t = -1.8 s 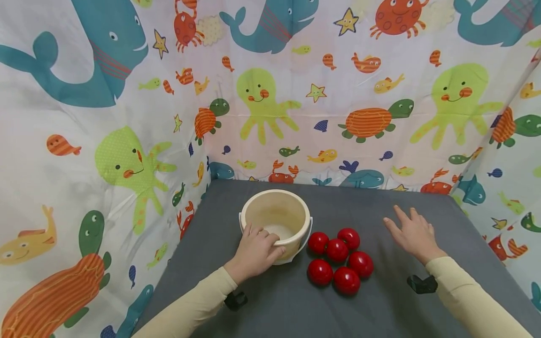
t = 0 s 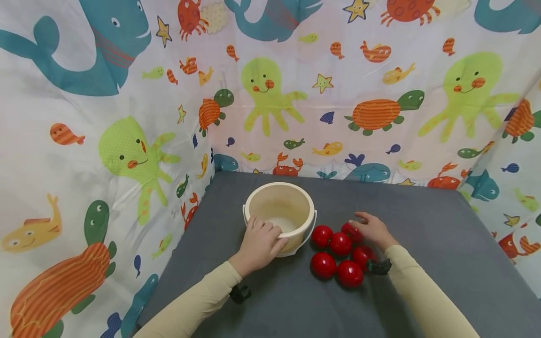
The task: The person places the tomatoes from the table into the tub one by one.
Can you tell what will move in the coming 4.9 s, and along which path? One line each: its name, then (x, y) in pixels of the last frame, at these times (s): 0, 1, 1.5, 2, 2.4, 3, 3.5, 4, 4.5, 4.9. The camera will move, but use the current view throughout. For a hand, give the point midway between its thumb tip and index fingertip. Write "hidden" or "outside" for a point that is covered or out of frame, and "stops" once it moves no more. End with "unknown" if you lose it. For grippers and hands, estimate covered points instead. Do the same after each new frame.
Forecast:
red tomato: (352, 231) (353, 230) (354, 227) (357, 205) (339, 184) (295, 190) (282, 203) (281, 210) (281, 211) (282, 219)
right hand: (353, 218) (349, 224) (351, 221) (354, 198) (337, 177) (292, 184) (279, 197) (278, 204) stops

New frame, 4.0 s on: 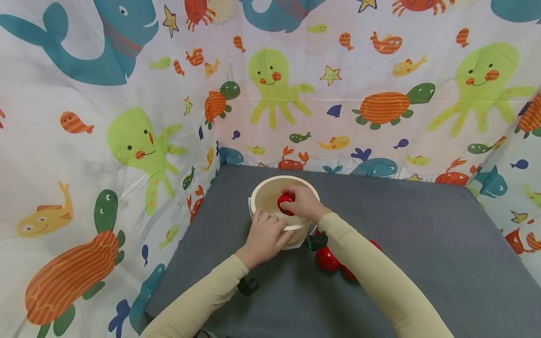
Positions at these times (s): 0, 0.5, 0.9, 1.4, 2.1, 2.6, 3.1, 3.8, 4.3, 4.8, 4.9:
red tomato: (287, 204) (287, 205) (288, 213) (290, 222) stops
right hand: (283, 198) (282, 200) (284, 197) (286, 195) (360, 185) (392, 205) (380, 230) (367, 242) (366, 242) (369, 239) (371, 237)

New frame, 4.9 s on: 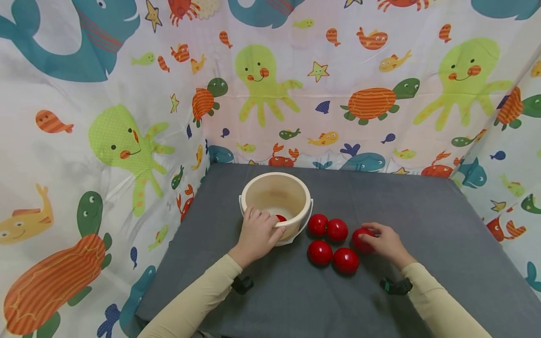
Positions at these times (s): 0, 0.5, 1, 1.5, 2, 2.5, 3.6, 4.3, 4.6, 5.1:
red tomato: (363, 239) (369, 216) (349, 185) (315, 180) (293, 184) (284, 189) (277, 202) (276, 205) (265, 212) hidden
right hand: (361, 231) (366, 208) (347, 178) (312, 174) (291, 178) (281, 184) (273, 197) (273, 201) (273, 199) (279, 193)

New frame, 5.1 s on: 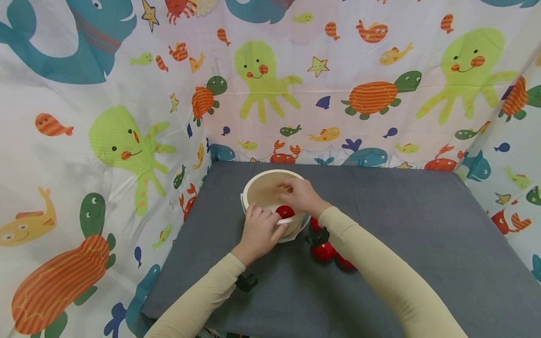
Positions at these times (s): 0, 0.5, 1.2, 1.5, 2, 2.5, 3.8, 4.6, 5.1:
red tomato: (344, 261) (344, 261) (344, 261) (344, 261) (344, 261) (344, 261) (349, 256) (371, 245) (385, 220)
right hand: (280, 190) (333, 172) (384, 199) (388, 216) (366, 236) (352, 242) (347, 244) (370, 233) (385, 208)

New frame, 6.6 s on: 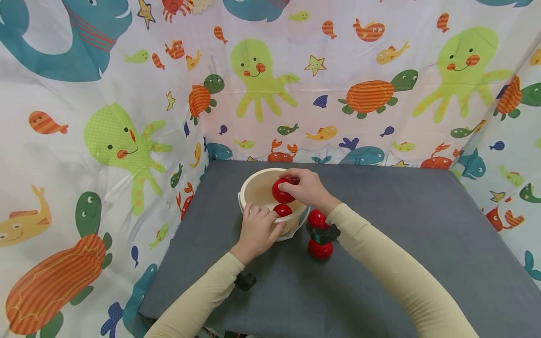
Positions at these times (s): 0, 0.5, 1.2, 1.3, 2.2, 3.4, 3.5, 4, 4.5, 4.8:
red tomato: (284, 190) (279, 199) (268, 205) stops
right hand: (282, 182) (276, 190) (274, 195) (275, 195) (290, 179) (358, 197) (356, 201) (344, 212) (336, 216) (335, 216)

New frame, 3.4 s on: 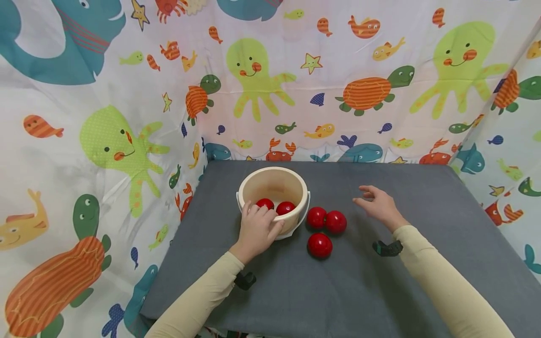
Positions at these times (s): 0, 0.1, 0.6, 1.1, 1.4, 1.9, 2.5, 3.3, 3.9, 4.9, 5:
red tomato: (336, 222) (336, 222) (336, 222) (335, 221) (335, 221) (336, 222) (351, 212) (324, 158) (283, 174) (276, 193) (276, 194)
right hand: (356, 194) (354, 198) (342, 210) (335, 214) (333, 214) (334, 214) (350, 204) (325, 152) (283, 170) (276, 189) (276, 190)

